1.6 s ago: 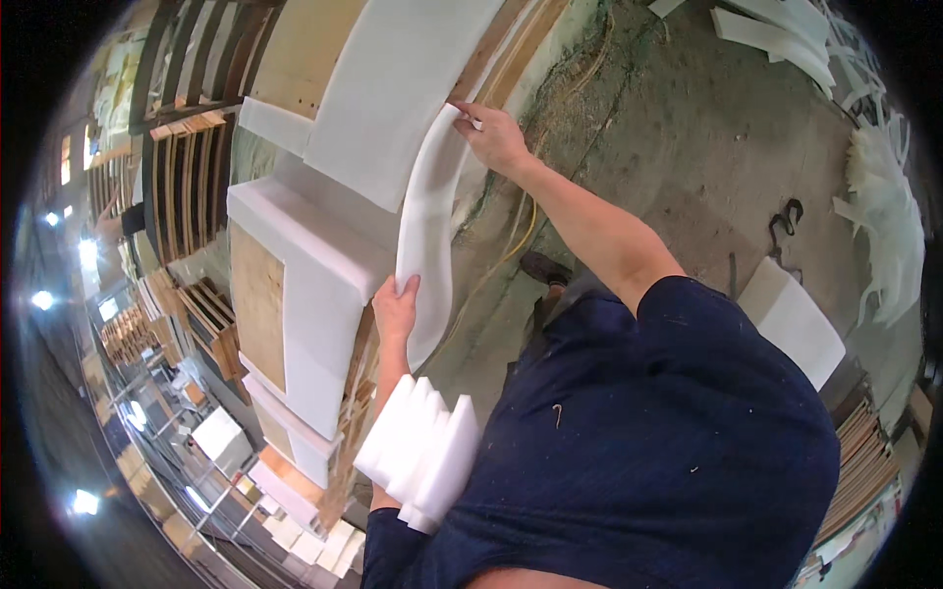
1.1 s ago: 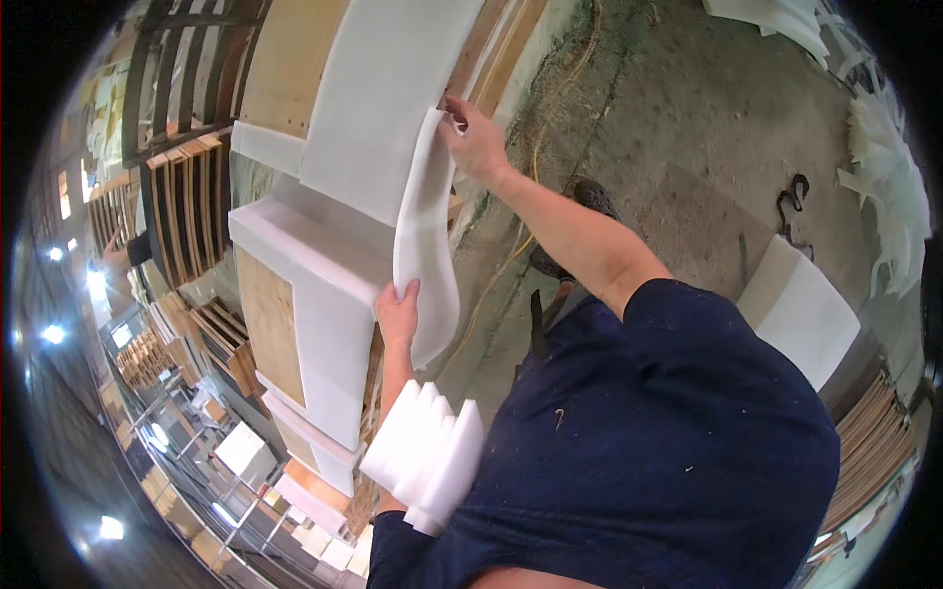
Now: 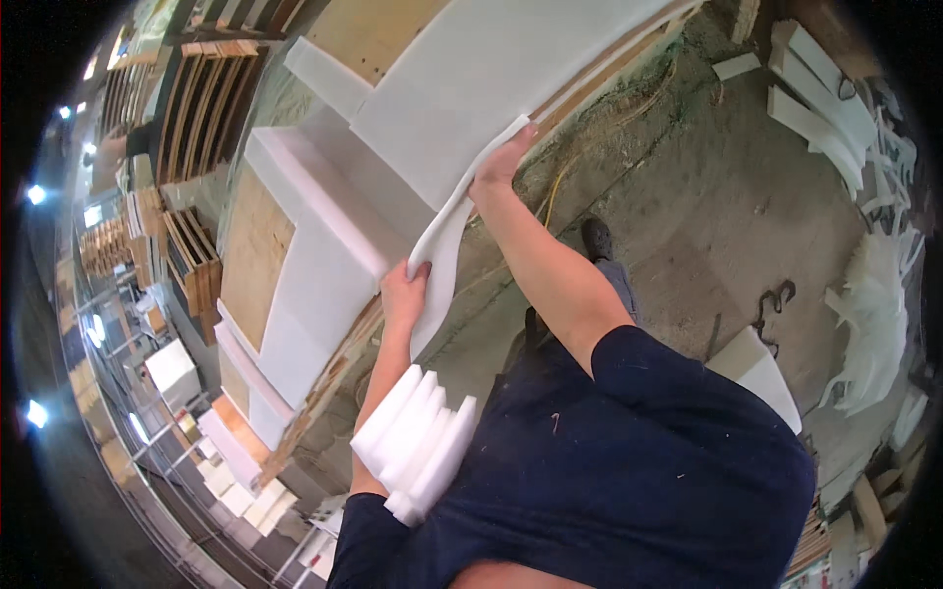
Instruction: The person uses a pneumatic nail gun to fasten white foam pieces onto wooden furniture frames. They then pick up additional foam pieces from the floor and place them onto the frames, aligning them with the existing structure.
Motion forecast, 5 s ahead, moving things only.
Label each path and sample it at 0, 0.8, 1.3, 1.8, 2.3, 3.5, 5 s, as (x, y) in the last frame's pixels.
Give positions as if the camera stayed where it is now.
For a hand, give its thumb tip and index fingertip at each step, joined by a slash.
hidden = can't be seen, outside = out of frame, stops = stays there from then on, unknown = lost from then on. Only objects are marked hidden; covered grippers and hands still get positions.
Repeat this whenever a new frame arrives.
white foam strip: (439, 239) (440, 248) (434, 236) (391, 277) (381, 293) (407, 174) (405, 145)
bundle of white foam strips: (414, 442) (478, 451) (486, 460) (415, 351) (447, 387) (512, 381) (486, 269)
left hand: (428, 264)/(418, 263) (429, 334)/(422, 322) (446, 332)/(436, 315) (500, 320)/(503, 271) (509, 317)/(520, 294) (437, 187)/(432, 192) (351, 98)/(359, 96)
right hand: (531, 125)/(509, 117) (420, 245)/(433, 192) (414, 377)/(412, 357) (337, 266)/(344, 260) (365, 218)/(368, 208) (285, 93)/(289, 80) (304, 78)/(303, 70)

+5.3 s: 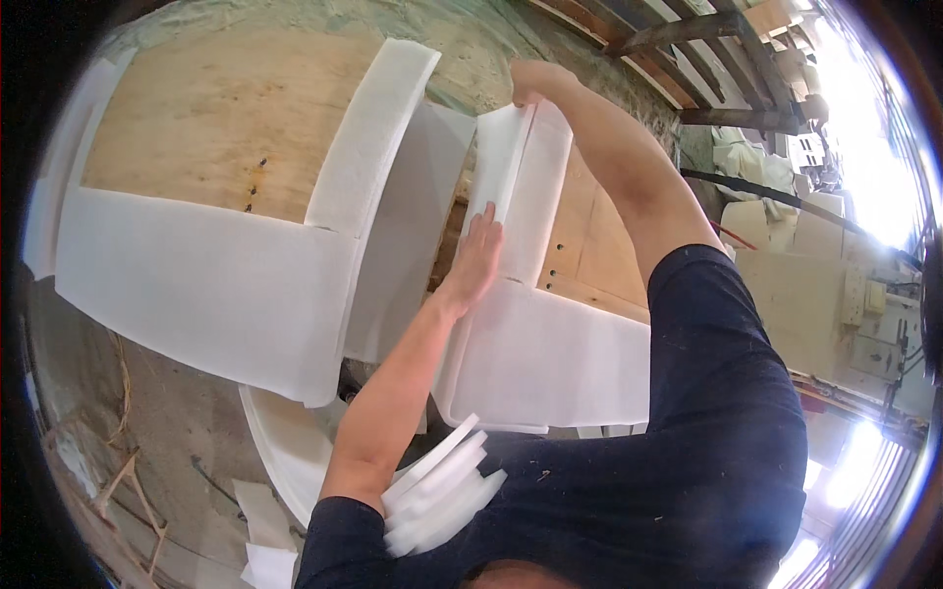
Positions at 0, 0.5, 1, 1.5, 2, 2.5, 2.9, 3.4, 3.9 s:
white foam strip: (460, 317) (463, 304) (453, 322) (467, 285) stops
white foam strip: hidden hidden hidden hidden outside (115, 460) (91, 358) (80, 348) (72, 315)
bundle of white foam strips: (441, 489) (447, 485) (392, 498) (335, 469) (276, 575) (120, 516) (74, 418) (54, 386) hidden
left hand: (497, 225)/(489, 206) (458, 247)/(465, 257) (440, 329)/(448, 336) (391, 391)/(396, 394) (168, 444)/(174, 420) (52, 394)/(47, 355) (83, 373)/(89, 364) (75, 344)/(80, 330) (66, 314)/(71, 298)
right hand: (525, 99)/(521, 92) (513, 115)/(513, 102) (455, 281)/(488, 245) (347, 476)/(342, 435) outside (92, 441)/(105, 438) (70, 322)/(85, 308) (118, 374)/(133, 371) (116, 325)/(128, 319)

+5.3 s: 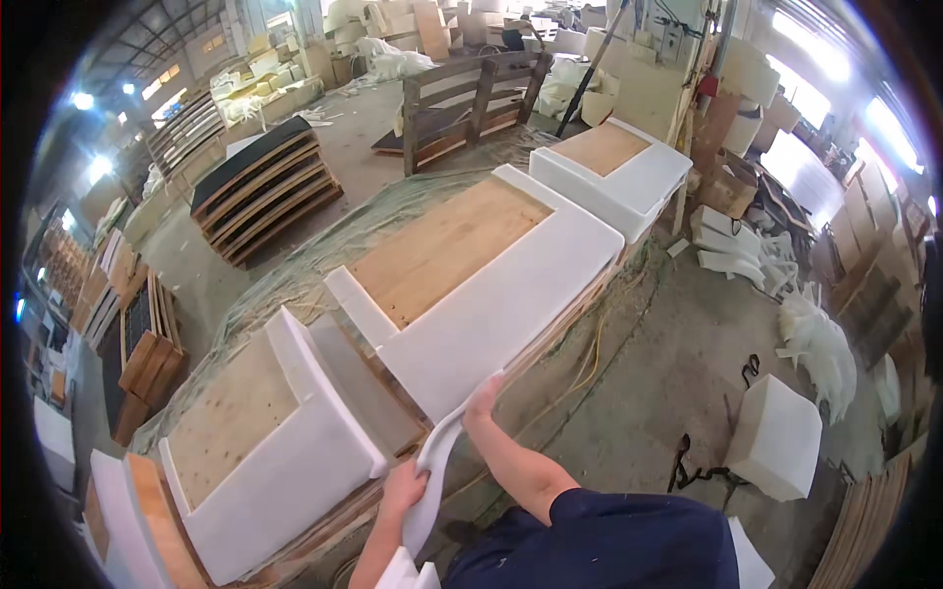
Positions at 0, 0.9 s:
white foam strip: (432, 464) (410, 481)
bundle of white foam strips: (408, 574) outside
left hand: (427, 473)/(419, 468) (405, 513)/(398, 499)
right hand: (491, 378)/(489, 372) (451, 402)/(449, 403)

